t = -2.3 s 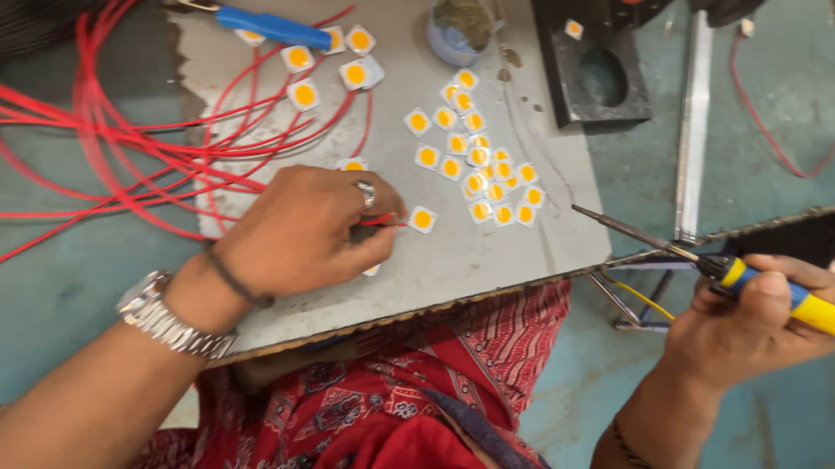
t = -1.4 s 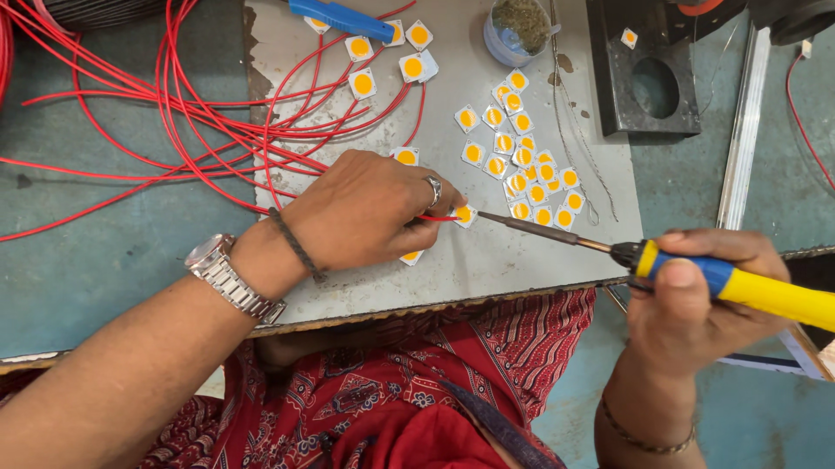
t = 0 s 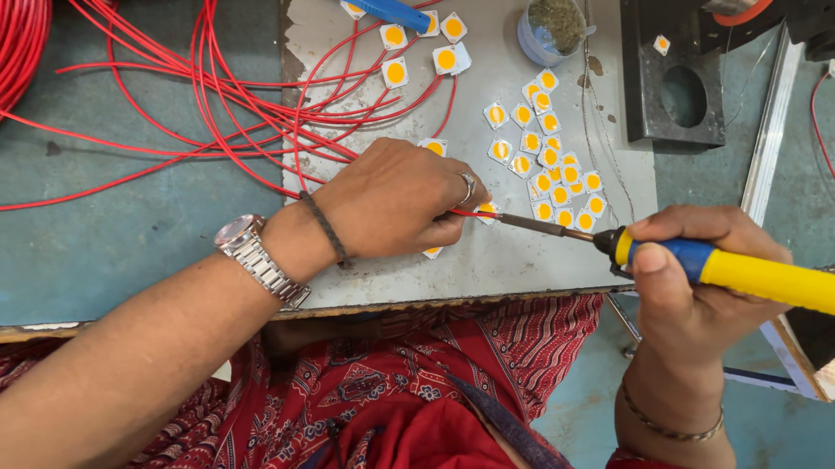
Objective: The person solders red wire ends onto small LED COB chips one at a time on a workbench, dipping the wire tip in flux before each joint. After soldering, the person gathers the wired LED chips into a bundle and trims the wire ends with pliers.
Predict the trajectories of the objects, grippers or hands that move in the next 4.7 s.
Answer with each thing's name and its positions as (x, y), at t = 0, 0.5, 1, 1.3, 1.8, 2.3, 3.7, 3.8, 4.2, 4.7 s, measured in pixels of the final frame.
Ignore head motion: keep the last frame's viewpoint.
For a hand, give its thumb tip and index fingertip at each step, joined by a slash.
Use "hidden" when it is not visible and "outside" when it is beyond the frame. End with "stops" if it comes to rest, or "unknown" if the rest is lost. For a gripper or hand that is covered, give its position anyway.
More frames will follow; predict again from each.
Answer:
yellow and blue soldering iron: (639, 250) (629, 230) (637, 215) (625, 191) (641, 142) (615, 131) (612, 143) (616, 144) (607, 114) (603, 82)
white and yellow LED chip: (487, 210) (489, 199) (488, 192) (486, 186) (483, 176) (482, 167) (480, 153) (479, 151) (480, 150) (484, 143)
single red wire: (463, 212) (469, 203) (469, 194) (468, 188) (469, 176) (468, 167) (465, 148) (464, 147) (466, 144) (469, 137)
left hand: (453, 225)/(470, 205) (458, 212)/(475, 196) (455, 203)/(473, 186) (455, 198)/(473, 182) (451, 185)/(461, 172) (448, 174)/(449, 164) (448, 155)/(446, 147) (450, 155)/(450, 145) (448, 152)/(443, 145) (450, 145)/(453, 137)
right hand: (642, 246)/(652, 238) (628, 222)/(639, 219) (643, 203)/(653, 203) (628, 174)/(638, 179) (659, 118)/(659, 122) (628, 109)/(632, 115) (612, 127)/(624, 135) (621, 130)/(633, 138) (613, 92)/(621, 99) (618, 57)/(614, 62)

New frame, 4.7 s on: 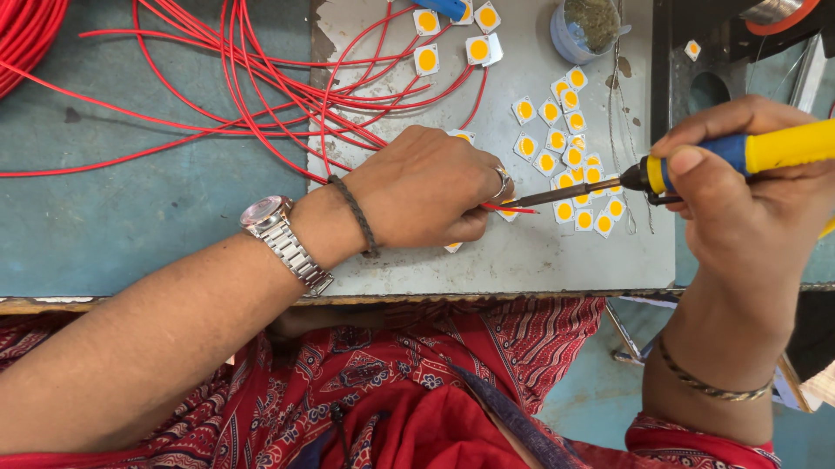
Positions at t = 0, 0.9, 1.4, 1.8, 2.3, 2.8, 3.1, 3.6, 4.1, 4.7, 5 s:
yellow and blue soldering iron: (663, 173) (703, 182) (725, 211) (757, 217) (608, 178) (612, 262) (613, 272) (614, 299) (606, 316) (595, 337) (633, 390)
white and yellow LED chip: (509, 208) (508, 204) (504, 205) (428, 35) (453, 87) stops
white and yellow LED chip: (527, 146) (527, 146) (527, 146) (527, 146) (522, 213) (540, 277) (545, 293) (543, 317) (533, 331) (522, 348) (523, 362)
single red wire: (494, 207) (497, 201) (497, 200) (460, 14) hidden hidden hidden hidden hidden hidden hidden
single red wire: hidden hidden hidden hidden (531, 130) (528, 246) (529, 271) (536, 311) (505, 335) (503, 356) (506, 371)
left hand: (472, 215)/(476, 204) (478, 209)/(484, 196) (479, 209)/(490, 197) (479, 76)/(477, 50) (507, 155)/(513, 141) (514, 256)/(514, 245) (517, 279)/(521, 271) (522, 317)/(525, 307) (498, 344)/(500, 333) (495, 365)/(502, 347) (492, 379)/(503, 362)
right hand: (686, 150)/(678, 151) (743, 164)/(735, 164) (765, 210)/(749, 213) (767, 262)/(778, 220) (571, 214)/(604, 185) (543, 281)/(602, 269) (532, 294)/(603, 283) (533, 316)/(602, 313) (534, 334)/(595, 330) (519, 352)/(583, 348) (522, 416)/(614, 412)

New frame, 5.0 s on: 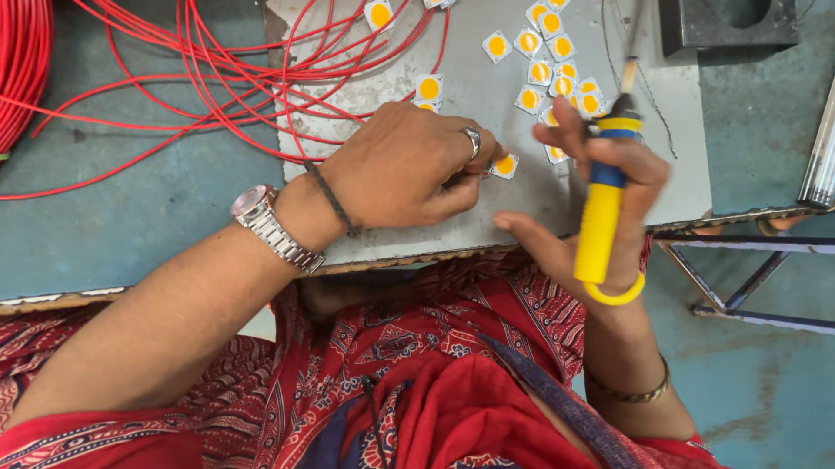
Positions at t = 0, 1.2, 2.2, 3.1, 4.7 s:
yellow and blue soldering iron: (617, 134) (802, 211) (633, 213) (632, 210) (623, 213)
white and yellow LED chip: (504, 164) (500, 170) (495, 171) (483, 169) (469, 167)
left hand: (469, 183)/(481, 166) (473, 184)/(493, 162) (463, 191)/(469, 176) (456, 189)/(459, 171) (435, 188)/(431, 178)
right hand: (504, 214)/(594, 159) outside/(810, 211) (635, 198)/(653, 198) (641, 197)/(658, 199) (636, 195)/(651, 199)

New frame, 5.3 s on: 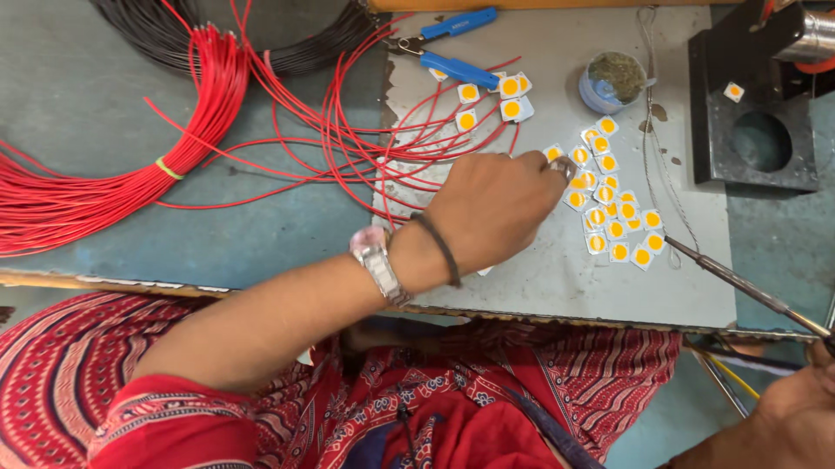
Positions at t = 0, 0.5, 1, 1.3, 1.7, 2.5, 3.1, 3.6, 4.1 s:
yellow and blue soldering iron: (815, 328) (794, 315) (775, 303) (763, 296) (759, 249) (678, 206) (630, 183) (743, 221) outside
white and yellow LED chip: hidden hidden (508, 193) (491, 208) stops
white and yellow LED chip: (552, 154) (552, 154) (552, 154) (552, 154) (552, 154) (552, 154) (539, 256) (541, 265) (534, 280)
single red wire: hidden hidden (477, 213) (450, 211) (450, 211) hidden hidden hidden hidden
single red wire: hidden hidden hidden hidden hidden (547, 160) (528, 200) (362, 169) (383, 195)

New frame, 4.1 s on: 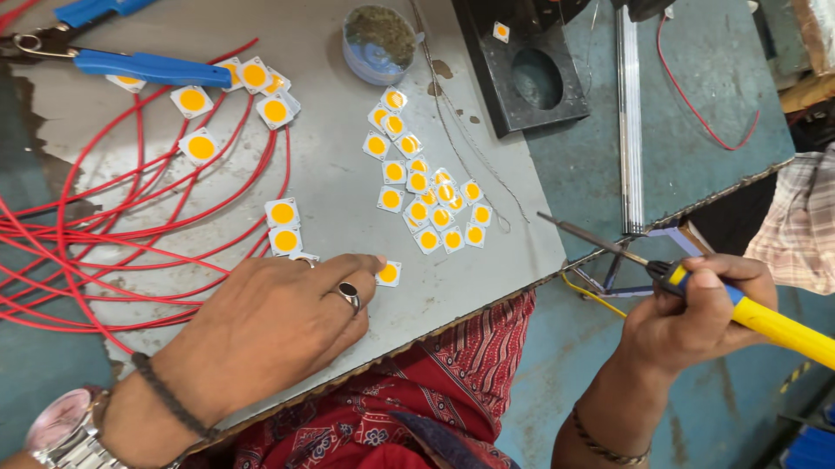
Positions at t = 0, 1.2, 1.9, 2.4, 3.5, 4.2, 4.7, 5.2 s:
yellow and blue soldering iron: (685, 280) (681, 286) (679, 271) (699, 289) (653, 341) (690, 339) (674, 322) (682, 331)
white and yellow LED chip: (388, 274) (383, 286) (390, 299) (407, 289) (458, 275) (474, 260) (469, 253) (472, 246)
single red wire: (117, 343) (92, 364) (86, 393) (117, 383) (183, 369) (201, 350) (192, 346) (200, 337)
left hand: (360, 317)/(350, 289) (343, 331)/(338, 311) (350, 345)/(344, 323) (369, 336)/(355, 327) (425, 328)/(421, 309) (446, 307)/(435, 300) (437, 301)/(418, 301) (444, 290)/(444, 273)
right hand: (718, 278)/(710, 279) (708, 285)/(697, 285) (706, 255)/(685, 265) (738, 296)/(696, 289) (652, 331)/(653, 308) (678, 331)/(669, 308) (663, 311)/(665, 291) (652, 319)/(653, 293)

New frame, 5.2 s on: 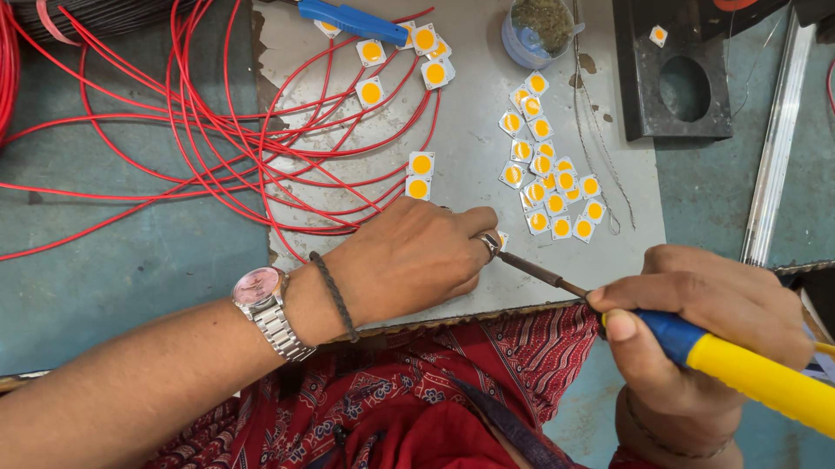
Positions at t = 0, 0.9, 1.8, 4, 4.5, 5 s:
yellow and blue soldering iron: (626, 319) (641, 320) (664, 342) hidden (678, 243) (711, 294)
white and yellow LED chip: (357, 225) (357, 225) (357, 225) (357, 225) (427, 240) (402, 240)
white and yellow LED chip: (501, 240) (499, 246) (508, 255) (375, 181) (353, 201) (333, 236)
single red wire: hidden hidden hidden (399, 277) (398, 259) (370, 262)
single red wire: (290, 248) (282, 253) (287, 265) hidden hidden hidden
bunch of red wires with LED chips: (264, 143) (264, 143) (264, 143) (264, 143) (285, 215) (291, 226)
left hand: (466, 262)/(469, 250) (464, 270)/(465, 258) (474, 281)/(480, 268) (340, 294)/(338, 170) (303, 256)/(293, 202) (267, 241)/(259, 232)
right hand: (604, 304)/(615, 290) (619, 309)/(630, 286) (626, 323)/(633, 311) unknown

